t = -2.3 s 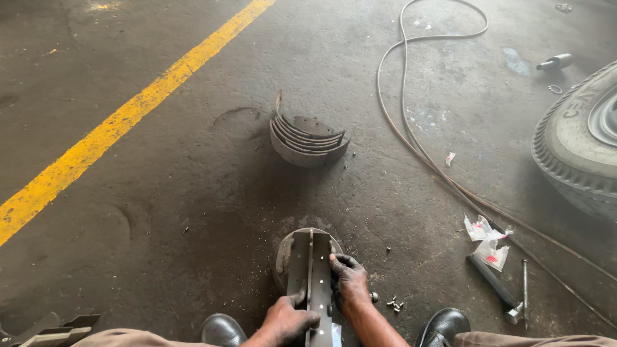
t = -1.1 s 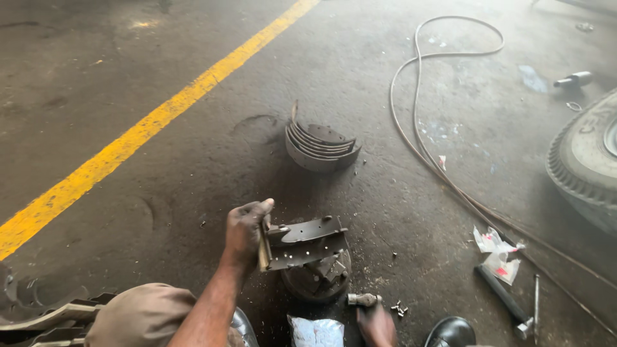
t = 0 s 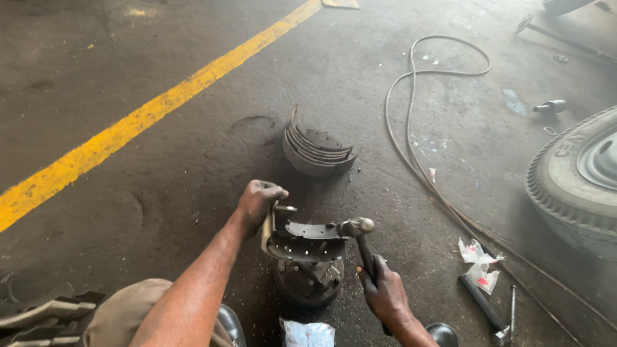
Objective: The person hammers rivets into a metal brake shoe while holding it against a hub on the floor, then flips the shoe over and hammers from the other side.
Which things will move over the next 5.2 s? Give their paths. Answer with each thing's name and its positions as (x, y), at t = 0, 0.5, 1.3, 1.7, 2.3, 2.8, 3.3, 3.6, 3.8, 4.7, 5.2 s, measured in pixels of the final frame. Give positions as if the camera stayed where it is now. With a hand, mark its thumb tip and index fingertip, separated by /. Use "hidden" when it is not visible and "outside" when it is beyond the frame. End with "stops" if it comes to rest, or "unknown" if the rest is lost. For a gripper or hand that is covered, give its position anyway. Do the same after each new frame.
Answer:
curved metal brake shoe with lining: (304, 242) (299, 237) (303, 237) (307, 234) (299, 224) (307, 222) (343, 257) (349, 263) (349, 268) (347, 268) (338, 260)
ball-peen hammer: (366, 258) (353, 266) (357, 261) (366, 293) (363, 318) stops
left hand: (284, 190)/(282, 201) (285, 188)/(288, 196) (285, 192)/(287, 200) (284, 192)/(285, 202) (274, 183)/(273, 192) (283, 201)/(278, 205) (296, 236)/(286, 235) (295, 242)/(287, 240) (296, 240)/(289, 239) (284, 233)/(277, 234) (287, 231)/(279, 235)
right hand: (359, 267)/(364, 265) (346, 280)/(356, 285) (349, 269)/(352, 284) (355, 300)/(356, 305) (376, 312)/(392, 315) (384, 291)/(383, 292) (393, 250)/(382, 243) (401, 255)/(392, 249) (415, 256)/(404, 250) (427, 260)/(418, 252) (425, 249)/(399, 245)

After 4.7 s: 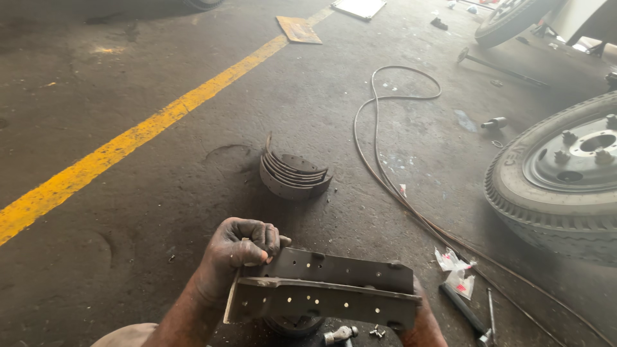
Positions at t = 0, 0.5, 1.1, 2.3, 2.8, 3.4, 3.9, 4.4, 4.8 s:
curved metal brake shoe with lining: (325, 287) (316, 280) (305, 289) (293, 268) (293, 275) (294, 277) (292, 273) (289, 274) (289, 268)
ball-peen hammer: (344, 338) (344, 338) hidden (346, 339) (346, 303) (335, 284) (339, 278) (337, 277) (358, 295)
left hand: (261, 256)/(254, 258) (264, 254)/(256, 259) (279, 268)/(278, 271) (263, 233)/(262, 242) (264, 238)/(263, 247) (265, 238)/(266, 247) (265, 233)/(265, 244) (261, 234)/(262, 245) (259, 225)/(262, 234)
right hand: (400, 272)/(392, 266) (397, 262)/(373, 261) (348, 273)/(330, 278) (338, 335)/(338, 343) (345, 323)/(351, 315) (337, 299)/(345, 308) (338, 284)/(343, 300) (337, 292)/(342, 304) (356, 305)/(359, 318)

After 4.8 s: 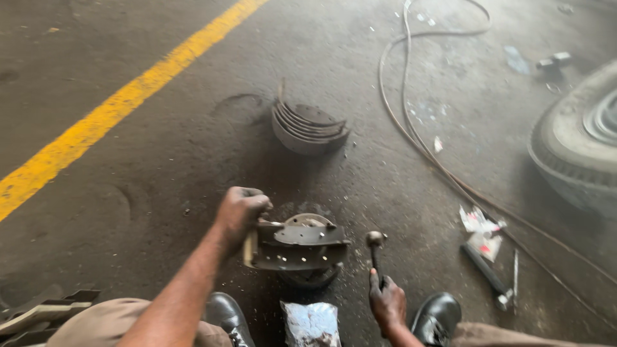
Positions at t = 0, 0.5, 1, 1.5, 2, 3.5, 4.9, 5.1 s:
curved metal brake shoe with lining: (298, 247) (296, 231) (306, 243) (371, 270) (409, 297) (398, 287) (313, 254) (313, 251)
ball-peen hammer: (376, 265) (361, 307) stops
left hand: (264, 201)/(268, 210) (259, 190)/(260, 200) (278, 218)/(275, 222) (287, 280)/(272, 268) (292, 310)/(280, 292) (323, 268)/(309, 268) (258, 230)/(263, 236) (260, 226)/(262, 233)
right hand: (374, 275)/(376, 286) (394, 280)/(399, 284) (377, 267)/(377, 268) (409, 254)/(394, 247) (451, 290)/(431, 280) (434, 273)/(412, 268) (359, 240)/(337, 239) (357, 237)/(336, 233)

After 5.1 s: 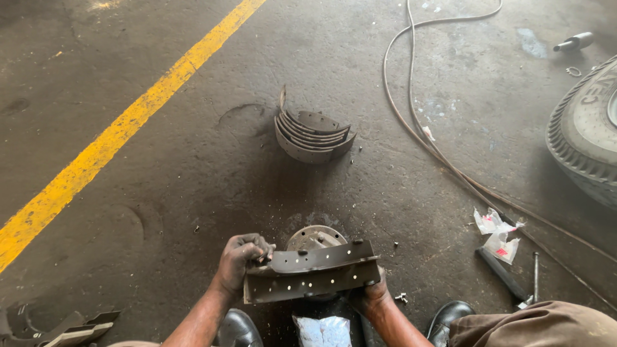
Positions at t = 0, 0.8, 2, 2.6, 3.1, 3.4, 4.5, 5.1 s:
curved metal brake shoe with lining: (312, 272) (316, 273) (312, 274) (316, 272) (314, 273) (315, 271) (310, 262) (368, 336)
ball-peen hammer: (366, 330) (366, 330) (361, 275) (351, 272) (353, 270) (405, 284) (362, 311) hidden
left hand: (257, 251)/(259, 258) (264, 249)/(267, 258) (266, 242)/(263, 251) (270, 239)/(268, 249) (267, 242)/(267, 250) (268, 236)/(270, 244) (267, 240)/(271, 240) (344, 272)/(348, 276)
right hand: (357, 255)/(336, 250) (358, 302)/(369, 310) (354, 286)/(361, 286) (355, 284)/(364, 292) (358, 292)/(368, 301) (386, 287)/(384, 294) (399, 275)/(404, 277) (386, 323)/(380, 311)

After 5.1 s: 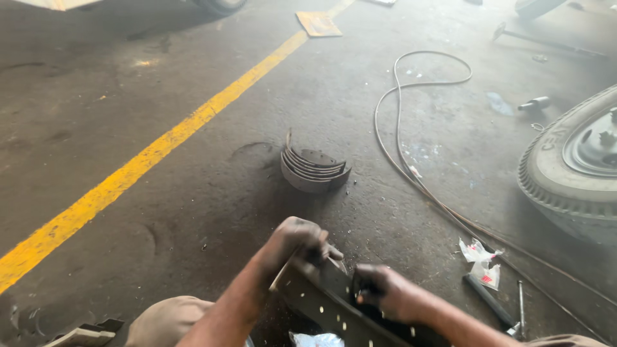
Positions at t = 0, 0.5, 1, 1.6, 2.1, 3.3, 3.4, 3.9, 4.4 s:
curved metal brake shoe with lining: (337, 307) (334, 266) (341, 257) (339, 255) (338, 258) (326, 265) (327, 267) (333, 267) (329, 272)
left hand: (316, 243)/(319, 249) (333, 258)/(326, 247) (331, 227)/(331, 230) (329, 227)/(331, 230) (327, 239)/(327, 233) (314, 259)/(307, 242) (313, 256)/(306, 240) (323, 266)/(308, 241) (321, 269)/(310, 246)
right hand: (356, 306)/(351, 296) (349, 283)/(349, 275) (371, 270)/(369, 268) (363, 271)/(359, 265) (375, 282)/(376, 272) (373, 280)/(372, 266) (371, 282)/(370, 267) (365, 284)/(365, 267) (355, 283)/(354, 272)

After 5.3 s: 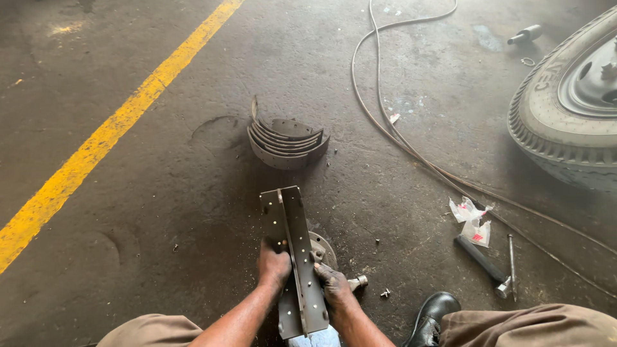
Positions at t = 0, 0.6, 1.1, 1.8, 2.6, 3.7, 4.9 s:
curved metal brake shoe with lining: (294, 262) (299, 264) (306, 252) (313, 249) (308, 253) (297, 253) (347, 262)
ball-peen hammer: (357, 285) (360, 310) (365, 269) (359, 272) (341, 261) (361, 322) hidden
left hand: (283, 253)/(275, 236) (293, 243)/(268, 217) (296, 240)/(295, 216) (299, 247)/(301, 221) (297, 248)/(299, 218) (310, 238)/(290, 221) (347, 279)/(344, 241)
right hand: (316, 264)/(306, 266) (361, 333)/(371, 314) (361, 290)/(368, 293) (352, 290)/(359, 285) (343, 282)/(356, 294) (372, 300)/(381, 308) (372, 247)/(365, 243)

